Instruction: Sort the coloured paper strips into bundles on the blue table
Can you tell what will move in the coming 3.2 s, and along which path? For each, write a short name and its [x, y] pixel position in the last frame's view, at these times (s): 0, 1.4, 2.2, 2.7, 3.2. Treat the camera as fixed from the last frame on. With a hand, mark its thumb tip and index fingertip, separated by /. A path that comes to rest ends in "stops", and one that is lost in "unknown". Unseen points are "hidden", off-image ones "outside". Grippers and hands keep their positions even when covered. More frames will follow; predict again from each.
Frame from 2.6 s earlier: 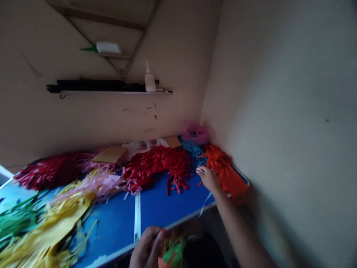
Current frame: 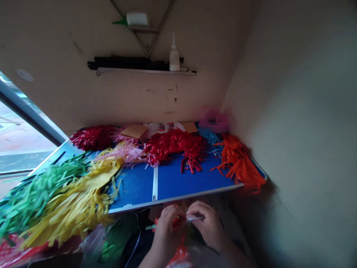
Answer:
white ribbon string: [193, 218] [178, 208] [204, 188] [216, 188] [227, 172]
pile of light blue paper strips: [210, 139] [210, 139] [210, 139] [210, 139] [217, 136]
left hand: [184, 218]/[184, 220] [182, 215]/[180, 215] unknown
right hand: [188, 214]/[187, 218] [181, 214]/[178, 205] [229, 142]/[229, 145] [222, 143]/[222, 140] [231, 142]/[230, 141]

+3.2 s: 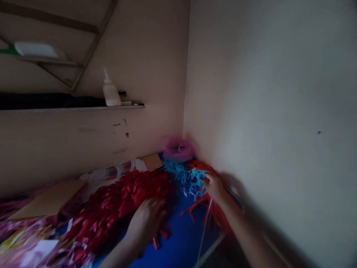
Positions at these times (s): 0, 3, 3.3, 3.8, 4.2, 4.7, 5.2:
white ribbon string: [205, 226] hidden hidden outside outside outside outside
light blue paper tassel: [196, 181] outside outside outside outside outside outside
pile of light blue paper strips: [183, 174] [189, 194] stops
left hand: [162, 211]/[166, 204] outside outside outside outside outside outside
right hand: [200, 178]/[199, 175] outside outside outside outside outside outside

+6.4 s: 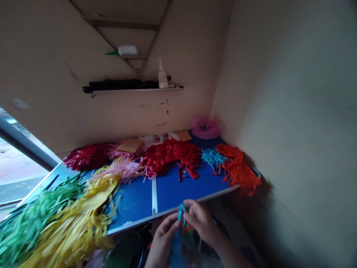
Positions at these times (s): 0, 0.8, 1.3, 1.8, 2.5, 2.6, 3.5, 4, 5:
white ribbon string: hidden hidden [184, 224] [186, 210] [187, 194] [187, 191] [162, 219] [200, 212] [207, 207]
light blue paper tassel: [177, 240] [177, 247] [176, 235] [167, 234] stops
red fringed paper sheet: hidden hidden hidden hidden [162, 151] [161, 150] [150, 171] [167, 182] [165, 192]
left hand: [181, 221]/[183, 216] [180, 224]/[179, 224] [183, 225]/[183, 223] [176, 192]/[176, 195] [167, 141]/[165, 140] [163, 137]/[161, 136] [144, 182]/[147, 179] [158, 190]/[162, 185] [167, 213]/[172, 200]
right hand: [185, 212]/[181, 206] [184, 218]/[179, 205] [180, 215]/[184, 225] [201, 190]/[203, 201] [187, 193]/[189, 201] [186, 192]/[187, 199] [161, 205]/[155, 199] [198, 178]/[202, 174] [176, 203]/[171, 202]

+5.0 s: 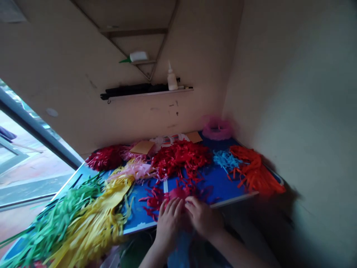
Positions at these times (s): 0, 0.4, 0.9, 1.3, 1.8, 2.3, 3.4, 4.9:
white ribbon string: [223, 216] [226, 214] [229, 216] [201, 202] [194, 197] [190, 196] hidden [189, 193]
red fringed paper sheet: [176, 197] [178, 196] [182, 199] [182, 200] [181, 203] [179, 200] [181, 197] [179, 199]
left hand: [179, 218]/[184, 205] [174, 203]/[178, 200] [183, 208]/[187, 208] [177, 212]/[179, 210] [171, 206]/[175, 205] [171, 200]/[172, 204] [177, 208]/[182, 201] [172, 199]/[169, 206]
right hand: [189, 209]/[183, 207] [192, 214]/[187, 207] [222, 207]/[216, 195] [197, 201]/[193, 204] [189, 198]/[189, 195] [187, 193]/[187, 195] [186, 190]/[186, 186] [185, 193]/[188, 193]

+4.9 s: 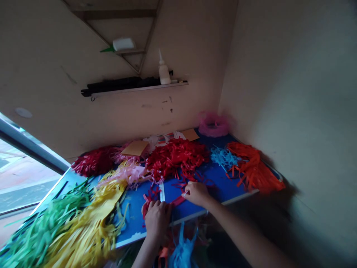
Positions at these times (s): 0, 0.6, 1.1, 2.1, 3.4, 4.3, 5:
white ribbon string: [187, 194] [191, 196] [195, 197] hidden [191, 189] [203, 218] [216, 232]
red fringed paper sheet: [177, 202] [178, 201] [178, 203] [177, 197] [181, 195] [193, 227] [201, 250]
left hand: [169, 202]/[166, 209] [174, 204]/[176, 205] [170, 208]/[172, 210] [174, 200]/[179, 201] [173, 200]/[176, 198] [189, 228]/[195, 226] [192, 241]/[198, 242]
right hand: [183, 194]/[186, 194] [185, 197]/[186, 198] [192, 196]/[192, 197] [183, 198]/[184, 198] [190, 192]/[190, 190] [196, 233]/[195, 231] [199, 245]/[202, 240]

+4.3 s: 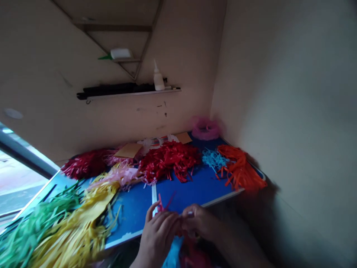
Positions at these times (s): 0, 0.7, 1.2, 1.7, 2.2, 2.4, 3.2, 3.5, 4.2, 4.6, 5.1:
white ribbon string: [190, 214] [201, 224] [204, 205] [205, 181] [195, 241] [205, 233] [210, 246] [211, 240] [213, 244] [208, 244] [205, 237]
red fringed paper sheet: [181, 222] [187, 241] [184, 247] [182, 253] [180, 259] [180, 260] [182, 251] [184, 254] [185, 263] [186, 267] [185, 267]
left hand: [177, 223]/[183, 220] [179, 234]/[184, 234] unknown
right hand: [183, 226]/[184, 227] [185, 236]/[189, 232] [198, 179]/[198, 179] [198, 180]/[197, 180] [181, 226]/[179, 223] [183, 225]/[182, 223] [185, 235]/[184, 234] [185, 238]/[186, 236] [188, 238]/[188, 240] [190, 236]/[188, 239] [186, 240]/[186, 243]

